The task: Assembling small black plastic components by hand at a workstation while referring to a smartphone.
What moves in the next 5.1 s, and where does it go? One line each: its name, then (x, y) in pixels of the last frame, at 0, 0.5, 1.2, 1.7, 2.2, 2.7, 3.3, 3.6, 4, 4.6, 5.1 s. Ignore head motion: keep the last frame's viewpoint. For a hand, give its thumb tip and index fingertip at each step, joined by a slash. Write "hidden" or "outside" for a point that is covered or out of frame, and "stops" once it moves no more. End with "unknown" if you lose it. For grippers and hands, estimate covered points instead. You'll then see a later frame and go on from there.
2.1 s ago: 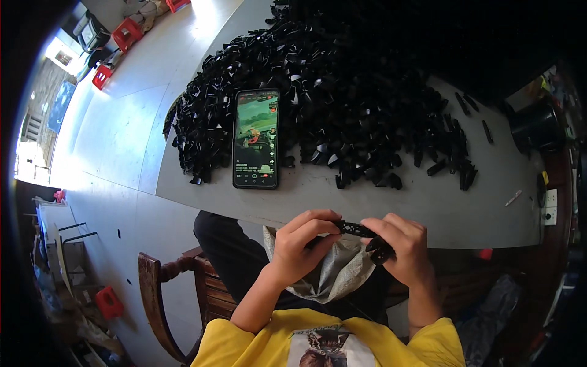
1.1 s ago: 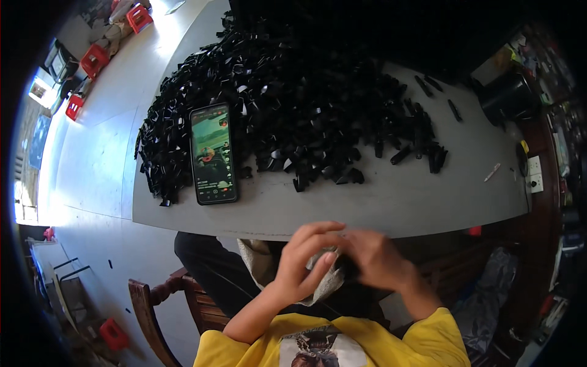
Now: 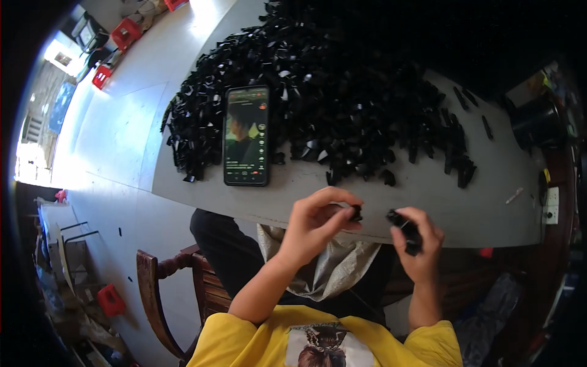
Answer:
bunch of black plastic clips: (407, 232) (391, 257) (355, 306) (428, 194) (439, 170) (375, 243) (360, 266) (335, 312) (423, 188) (430, 173) (364, 277)
small black plastic cap: (355, 214) (345, 236) hidden hidden hidden hidden hidden hidden hidden hidden hidden
small black plastic cap: (332, 178) (332, 178) (332, 178) (331, 190) (329, 204) (327, 219) (316, 239) hidden hidden hidden hidden
small black plastic cap: hidden hidden hidden hidden (316, 181) (325, 182) (325, 182) (325, 182) (326, 179) (328, 192) (316, 217)
left hand: (349, 212)/(358, 201) (342, 247)/(354, 223) (352, 270)/(378, 282) (335, 188)/(329, 170) (312, 190)/(314, 165) (322, 233)/(318, 201) (332, 245)/(330, 218) (324, 265)/(364, 274) (331, 199)/(328, 189) (329, 199)/(323, 194) (323, 230)/(319, 223)
right hand: (395, 227)/(401, 211) (372, 248)/(376, 228) (347, 290)/(341, 279) (419, 196)/(425, 181) (431, 164)/(442, 154) (361, 241)/(364, 214) (352, 261)/(350, 237) (336, 288)/(325, 280) (424, 188)/(421, 171) (420, 171)/(429, 159) (351, 278)/(351, 264)

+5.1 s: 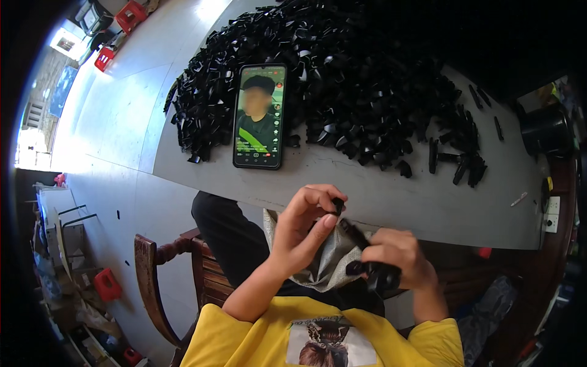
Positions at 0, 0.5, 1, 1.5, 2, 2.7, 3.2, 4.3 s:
bunch of black plastic clips: (376, 271) (357, 273) (334, 253) (358, 263) (352, 267) (317, 306) hidden hidden
small black plastic cap: (338, 206) (302, 205) (301, 220) (302, 232) (306, 243) hidden hidden hidden
left hand: (339, 220)/(335, 212) (305, 215)/(299, 206) (310, 231)/(300, 221) (302, 243)/(298, 239) (311, 252)/(305, 250) (284, 256)/(331, 276) (245, 179)/(252, 157) (388, 190)/(400, 169)
right hand: (362, 271)/(364, 256) (338, 289)/(329, 255) (306, 272)/(316, 238) (352, 254)/(354, 232) (354, 260)/(347, 246) (321, 299)/(312, 297) (319, 274)/(311, 239) (418, 197)/(428, 184)

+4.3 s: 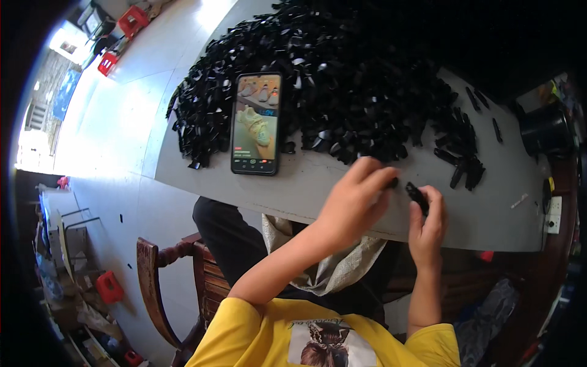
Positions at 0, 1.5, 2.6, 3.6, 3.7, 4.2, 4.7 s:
bunch of black plastic clips: (417, 197) hidden (430, 173) (431, 171) stops
left hand: (381, 195)/(392, 173) (332, 272)/(356, 286) (382, 201)/(388, 190) (255, 116)/(272, 100) (253, 115)/(270, 98) (214, 139)/(220, 128) (222, 152)/(224, 137)
right hand: (412, 201)/(421, 188) (326, 293)/(329, 282) (436, 172)/(438, 157) stops

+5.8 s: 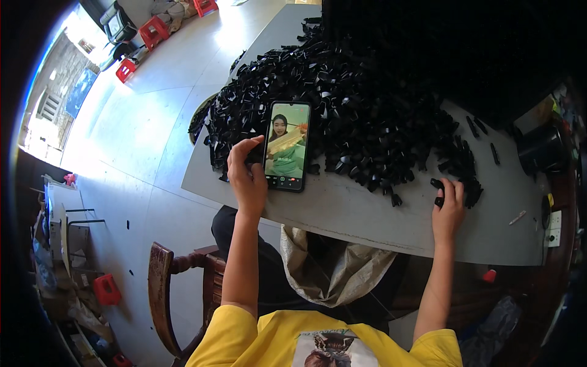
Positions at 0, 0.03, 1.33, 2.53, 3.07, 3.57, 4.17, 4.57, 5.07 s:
bunch of black plastic clips: (438, 192) (439, 192) (438, 192) (437, 191) (435, 191) (436, 194) (400, 260) (394, 270) (364, 315)
small black plastic cap: (396, 200) (396, 200) (396, 200) (396, 200) (396, 200) (387, 195) (368, 242) (368, 255) hidden
left hand: (252, 166)/(254, 142) (252, 166)/(255, 142) (249, 167)/(253, 142) (248, 167)/(253, 142) (332, 198)/(339, 185) (381, 221)/(391, 204) (360, 252)/(365, 245) (360, 263)/(366, 259) (379, 278)/(391, 293)
right hand: (441, 191)/(444, 180) (441, 191)/(444, 180) (441, 191)/(444, 180) (442, 191)/(443, 180) (439, 191)/(441, 180) (438, 191)/(440, 180) (386, 258)/(395, 241) (380, 273)/(387, 253) (352, 304)/(351, 301)

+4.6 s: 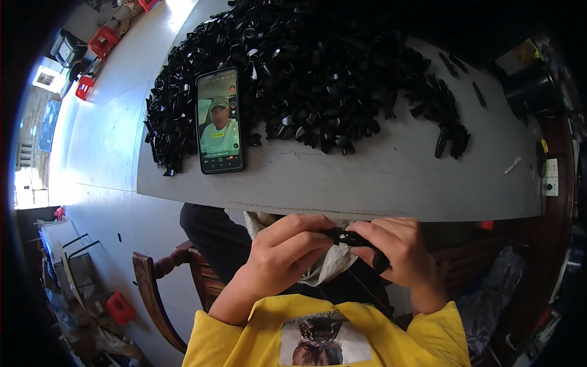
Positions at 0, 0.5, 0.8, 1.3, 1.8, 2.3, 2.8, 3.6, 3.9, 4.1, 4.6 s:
bunch of black plastic clips: (367, 248) (342, 300) (381, 200) (397, 141) (396, 202) (356, 198) (367, 226) (343, 289) (368, 264) (376, 262) (366, 278)
small black plastic cap: hidden hidden hidden (329, 170) (347, 170) stops
small black plastic cap: hidden hidden hidden hidden (296, 160) (306, 179) (322, 207) (328, 237) (330, 249) (327, 252) (328, 259)
left hand: (324, 243)/(327, 240) (338, 270)/(365, 279) (331, 175)/(334, 163) (320, 171)/(320, 162) (294, 185)/(298, 168) (302, 195)/(303, 182) (319, 216)/(318, 211) (332, 252)/(360, 259) (324, 253)/(334, 227) (335, 269)/(329, 240) (336, 278)/(332, 247)
right hand: (350, 252)/(355, 228) (326, 289)/(325, 284) (369, 190)/(377, 184) (393, 139)/(400, 132) (385, 206)/(385, 180) (360, 207)/(353, 182) (363, 223)/(358, 203) (334, 275)/(326, 262) (350, 265)/(349, 241) (359, 262)/(360, 238) (351, 271)/(351, 246)

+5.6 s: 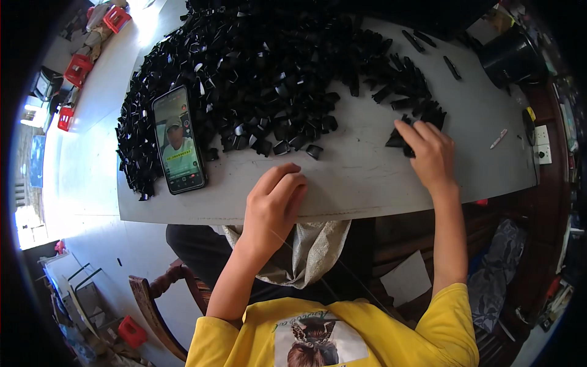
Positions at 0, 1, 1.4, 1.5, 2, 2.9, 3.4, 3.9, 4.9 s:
bunch of black plastic clips: (404, 138) (325, 267) (305, 295) (331, 261) (414, 111) (383, 178) (336, 266) (331, 276) hidden
small black plastic cap: (314, 151) (314, 151) (314, 151) (314, 151) (313, 162) (279, 228) (290, 241) (290, 250) hidden
left hand: (298, 189)/(302, 178) (295, 254)/(289, 247) (299, 256)/(334, 262) (308, 232)/(337, 229) (308, 186)/(320, 165) (294, 237)/(290, 227) (299, 254)/(289, 217) (295, 259)/(291, 228) (273, 180)/(271, 167)
right hand: (416, 142)/(400, 117) (326, 247)/(315, 231) (314, 267)/(308, 263) (330, 251)/(324, 243) (399, 103)/(405, 90) (392, 171)/(385, 157) (332, 248)/(324, 227) (327, 257)/(315, 238) (348, 179)/(347, 164)

